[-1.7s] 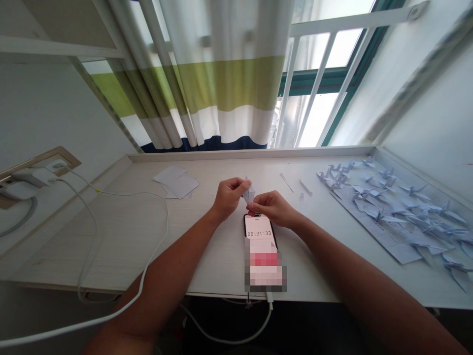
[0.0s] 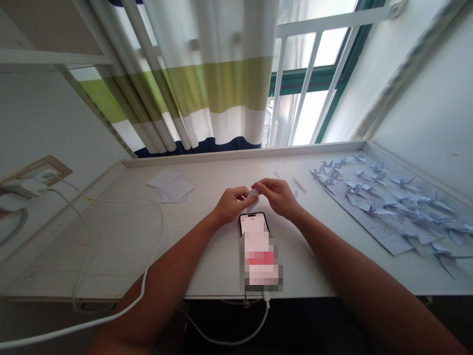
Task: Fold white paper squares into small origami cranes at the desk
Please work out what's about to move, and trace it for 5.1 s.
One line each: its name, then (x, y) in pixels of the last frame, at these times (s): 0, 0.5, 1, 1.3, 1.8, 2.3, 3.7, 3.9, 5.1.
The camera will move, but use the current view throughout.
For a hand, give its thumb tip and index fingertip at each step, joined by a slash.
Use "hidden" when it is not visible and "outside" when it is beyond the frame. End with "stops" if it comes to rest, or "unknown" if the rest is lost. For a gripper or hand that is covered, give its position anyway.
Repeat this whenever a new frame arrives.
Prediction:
small folded white paper: (253, 196) (249, 190) (243, 185) (247, 192) (249, 199) (246, 200) (245, 198) stops
left hand: (259, 197)/(254, 203) (255, 190)/(254, 195) (248, 187)/(245, 187) (249, 195)/(246, 188) (247, 201)/(248, 202) (246, 203)/(247, 204) (244, 200)/(244, 202) (244, 200)/(243, 202) (246, 198)/(246, 195)
right hand: (254, 183)/(252, 189) (252, 186)/(251, 185) (253, 192)/(245, 185) (251, 200)/(243, 196) (254, 199)/(251, 200) (250, 201)/(247, 204) (249, 198)/(249, 199) (249, 198)/(249, 197) (252, 195)/(247, 193)

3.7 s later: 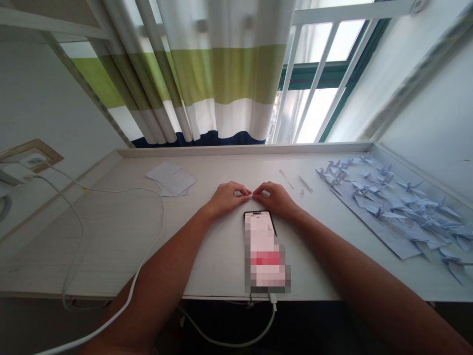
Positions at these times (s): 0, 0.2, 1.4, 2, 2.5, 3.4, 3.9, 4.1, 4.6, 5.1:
left hand: (248, 197)/(249, 199) (249, 197)/(248, 200) (250, 196)/(251, 192) (250, 195)/(250, 193) (253, 192)/(252, 191) (254, 200)/(258, 200) stops

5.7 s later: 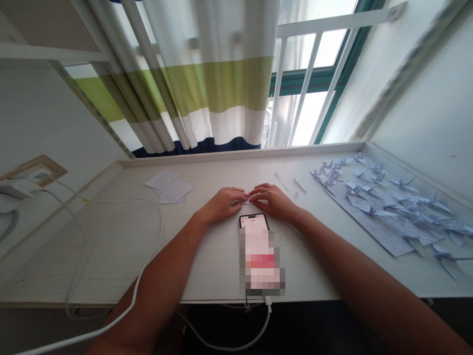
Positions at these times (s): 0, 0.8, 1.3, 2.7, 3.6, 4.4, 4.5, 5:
small folded white paper: (247, 201) (247, 200) (246, 198) (246, 199) (246, 198) (248, 194) (247, 191) (260, 186)
left hand: (240, 204)/(252, 203) (246, 201)/(247, 203) (245, 200)/(246, 199) (247, 201)/(248, 202) (246, 204)/(251, 196) (249, 197)/(250, 191) (250, 194)/(250, 189) (256, 191)/(254, 183)
right hand: (253, 202)/(248, 204) (250, 200)/(248, 204) (251, 198)/(249, 196) (251, 199)/(247, 201) (251, 197)/(250, 200) (253, 192)/(250, 194) (252, 190)/(250, 193) (257, 185)/(254, 188)

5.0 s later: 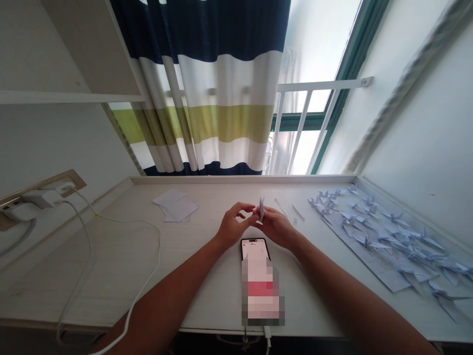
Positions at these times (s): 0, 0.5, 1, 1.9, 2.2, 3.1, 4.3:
small folded white paper: (261, 210) (252, 212) (252, 211) (251, 211) (250, 217) stops
left hand: (258, 215)/(255, 208) (255, 210)/(250, 211) (254, 212)/(254, 210) (248, 211)/(249, 211) (246, 219)/(249, 221) (251, 220)/(253, 224) (249, 219)/(251, 216)
right hand: (259, 209)/(255, 212) (254, 209)/(250, 216) (255, 208)/(254, 213) (255, 213)/(249, 214) (255, 220)/(249, 223) (254, 219)/(251, 222) (255, 218)/(253, 214)

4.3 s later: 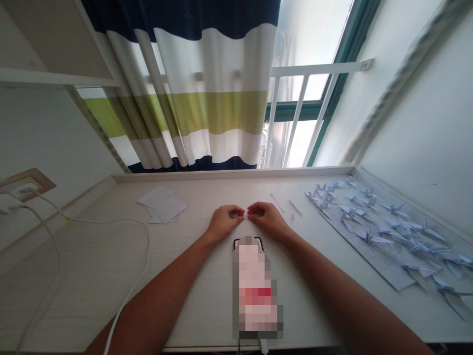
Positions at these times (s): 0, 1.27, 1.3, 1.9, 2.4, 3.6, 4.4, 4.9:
left hand: (244, 217)/(246, 213) (245, 223)/(249, 223) (244, 222)/(249, 223) (242, 223)/(246, 223) (244, 221)/(245, 223) (243, 218)/(245, 214) stops
right hand: (250, 216)/(247, 212) (250, 221)/(246, 221) (250, 221)/(246, 222) (248, 222)/(244, 223) (247, 219)/(245, 221) (251, 217)/(247, 216) (248, 219)/(246, 218) (259, 218)/(249, 216)

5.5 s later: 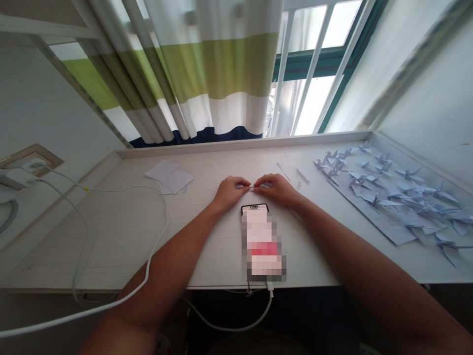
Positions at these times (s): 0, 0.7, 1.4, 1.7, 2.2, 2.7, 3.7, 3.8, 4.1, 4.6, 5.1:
small folded white paper: (253, 187) (251, 187) (254, 187) (251, 186) (252, 186) (250, 188) (251, 187) (250, 188) (251, 185) (255, 174) (258, 171)
left hand: (249, 187)/(251, 185) (249, 187)/(251, 185) (249, 187)/(251, 185) (249, 187)/(251, 186) (248, 189)/(250, 185) (246, 191)/(249, 184) (249, 189)/(250, 185) (249, 191)/(251, 186) (249, 184)/(251, 186) (254, 178)/(253, 174) (254, 178)/(256, 174)
right hand: (254, 188)/(253, 188) (252, 186)/(254, 188) (256, 180)/(253, 178) (251, 188)/(250, 185) (257, 184)/(253, 183) (254, 187)/(251, 186) (255, 186)/(252, 185) (256, 185)/(253, 185) (258, 185)/(255, 186) (256, 177)/(254, 169) (260, 174)/(257, 176)

